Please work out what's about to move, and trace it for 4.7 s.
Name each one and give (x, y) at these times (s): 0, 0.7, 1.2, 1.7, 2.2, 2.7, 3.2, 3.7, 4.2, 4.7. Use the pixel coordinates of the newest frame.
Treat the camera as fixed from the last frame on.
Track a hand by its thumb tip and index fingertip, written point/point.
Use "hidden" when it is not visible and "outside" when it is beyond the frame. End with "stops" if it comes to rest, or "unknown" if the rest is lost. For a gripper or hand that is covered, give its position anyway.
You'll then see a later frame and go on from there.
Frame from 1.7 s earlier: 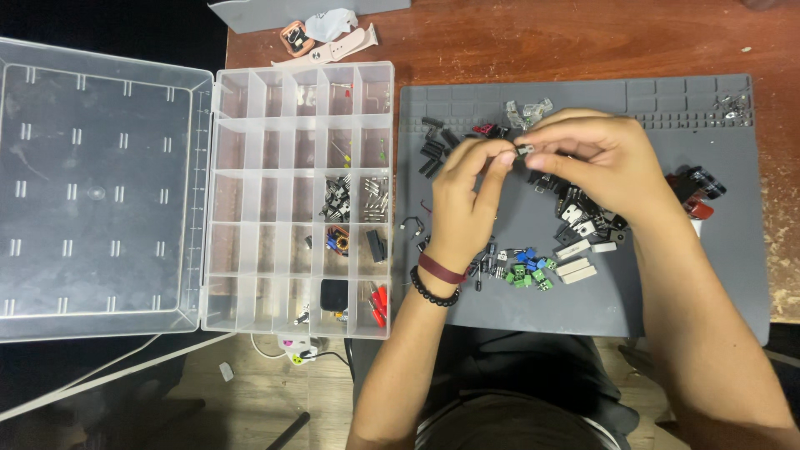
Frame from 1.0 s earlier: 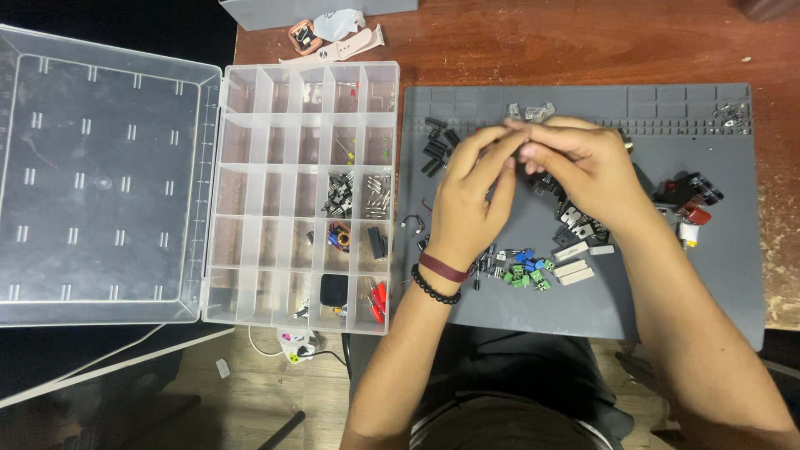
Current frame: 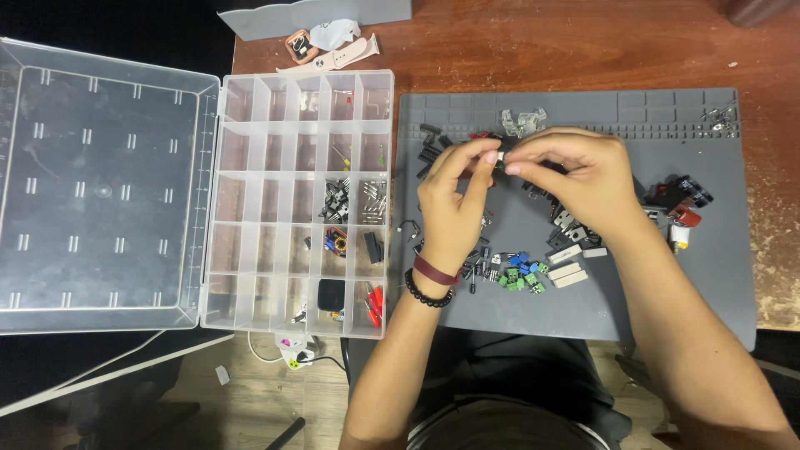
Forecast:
left hand: (491, 154)/(496, 142) (505, 159)/(511, 147) (503, 150)/(510, 143) (498, 163)/(504, 146) (504, 166)/(505, 150) (498, 167)/(498, 153) (508, 166)/(508, 157) (488, 159)/(499, 174) (496, 164)/(503, 176) (495, 165)/(501, 156)
right hand: (509, 168)/(508, 157) (523, 152)/(515, 156) (519, 151)/(519, 136) (515, 160)/(513, 151) (512, 159)/(505, 165) (514, 160)/(510, 170) (514, 153)/(514, 145) (511, 161)/(505, 155) (506, 160)/(506, 170) (513, 153)/(505, 173)

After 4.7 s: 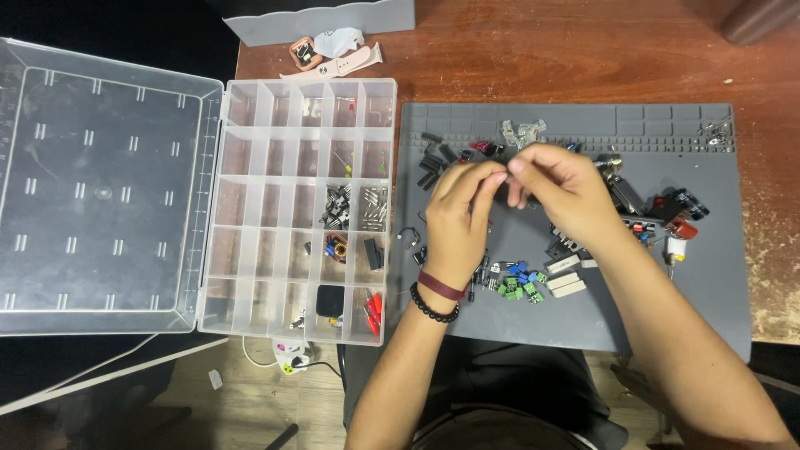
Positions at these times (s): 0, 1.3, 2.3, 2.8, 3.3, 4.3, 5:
small black and silver switch: hidden hidden (513, 170) (502, 177) hidden hidden (432, 196)
left hand: (497, 174)/(503, 165) (502, 174)/(505, 164) (515, 183)/(505, 158) (490, 174)/(502, 173) (500, 173)/(506, 176) (488, 175)/(502, 170) (503, 211)/(491, 223)
right hand: (514, 162)/(506, 182) (511, 176)/(502, 137) (518, 160)/(521, 156) (507, 176)/(513, 165) (506, 176)/(505, 156) (502, 177)/(501, 166) (445, 195)/(443, 189)

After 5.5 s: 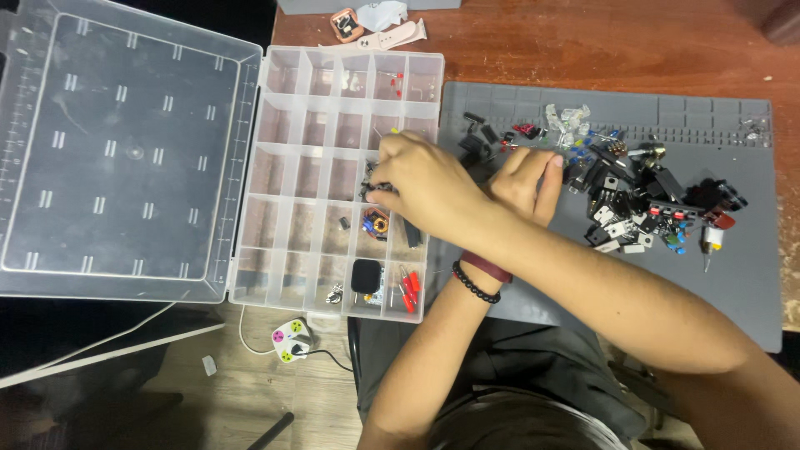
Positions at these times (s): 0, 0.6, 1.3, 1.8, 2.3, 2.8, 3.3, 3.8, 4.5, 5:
small black and silver switch: hidden hidden hidden (591, 195) (573, 175) (581, 165) (575, 163) (587, 163) (580, 164) (580, 166)
left hand: (561, 157)/(559, 166) (554, 160)/(552, 164) (553, 163)/(557, 166) (553, 163)/(558, 166) (558, 159)/(557, 137) (574, 165)/(575, 159) (561, 160)/(564, 158) (578, 165)/(581, 165) (572, 163)/(572, 161) (572, 163)/(570, 166)
right hand: (378, 197)/(383, 192) (590, 188)/(607, 165) (589, 212)/(597, 177) (594, 206)/(599, 185) (583, 170)/(580, 167) (587, 160)/(587, 153) (574, 169)/(577, 150) (596, 159)/(588, 158) (586, 168)/(589, 155) (585, 169)/(586, 160)

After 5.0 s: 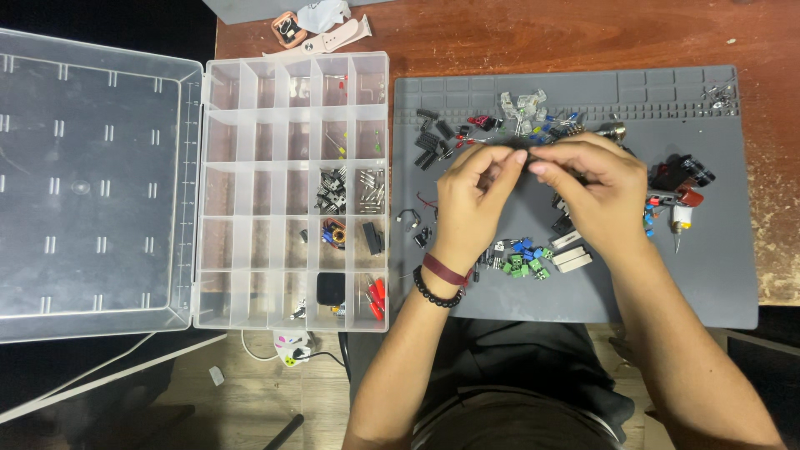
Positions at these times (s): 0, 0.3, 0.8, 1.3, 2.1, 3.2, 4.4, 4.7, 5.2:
left hand: (519, 156)/(518, 159) (522, 156)/(527, 144) (526, 163)/(537, 152) (522, 157)/(521, 153) (520, 158)/(527, 150) (530, 167)/(530, 159) (519, 157)/(525, 155) (536, 166)/(537, 152) (514, 155)/(521, 149)
right hand: (536, 160)/(535, 150) (542, 158)/(537, 158) (547, 152)/(539, 159) (537, 161)/(535, 146) (544, 154)/(539, 150) (540, 154)/(533, 155) (536, 161)/(539, 151) (550, 151)/(550, 149) (531, 164)/(537, 148)

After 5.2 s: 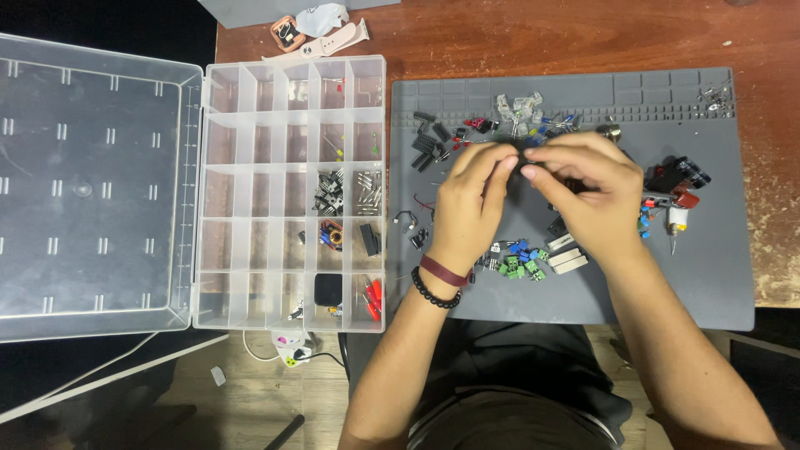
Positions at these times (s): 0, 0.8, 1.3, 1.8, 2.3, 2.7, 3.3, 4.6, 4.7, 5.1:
left hand: (509, 157)/(516, 151) (524, 163)/(529, 148) (508, 158)/(516, 151) (529, 170)/(531, 151) (509, 160)/(519, 150) (510, 162)/(519, 169) (510, 157)/(512, 164) (521, 165)/(533, 148) (531, 173)/(538, 147) (518, 163)/(520, 157)
right hand: (526, 166)/(532, 150) (544, 154)/(541, 158) (526, 166)/(531, 151) (538, 156)/(540, 163) (532, 160)/(531, 141) (526, 165)/(525, 152) (526, 166)/(523, 153) (538, 158)/(532, 163) (539, 153)/(533, 163) (536, 161)/(546, 153)

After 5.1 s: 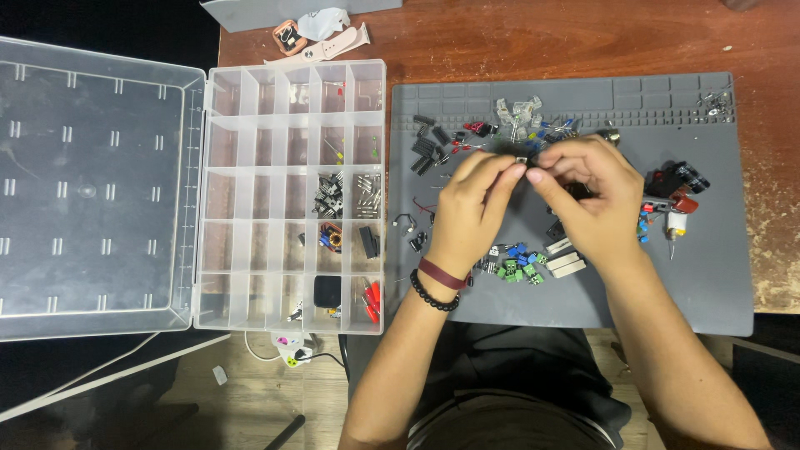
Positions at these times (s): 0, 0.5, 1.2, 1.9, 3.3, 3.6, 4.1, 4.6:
black and white push-button switch with pins: hidden hidden hidden hidden hidden hidden (520, 161) (490, 163)
left hand: (517, 168)/(519, 161) (511, 174)/(527, 175) (520, 173)/(527, 165) (501, 170)/(509, 167) (504, 181)/(517, 164) (501, 176)/(514, 163) (519, 173)/(520, 145) (474, 155)/(486, 166)
right hand: (535, 166)/(545, 158) (531, 169)/(527, 162) (536, 168)/(536, 146) (519, 171)/(537, 171) (588, 210)/(596, 193) (564, 197)/(564, 178) (527, 141)/(520, 148) (500, 172)/(499, 152)

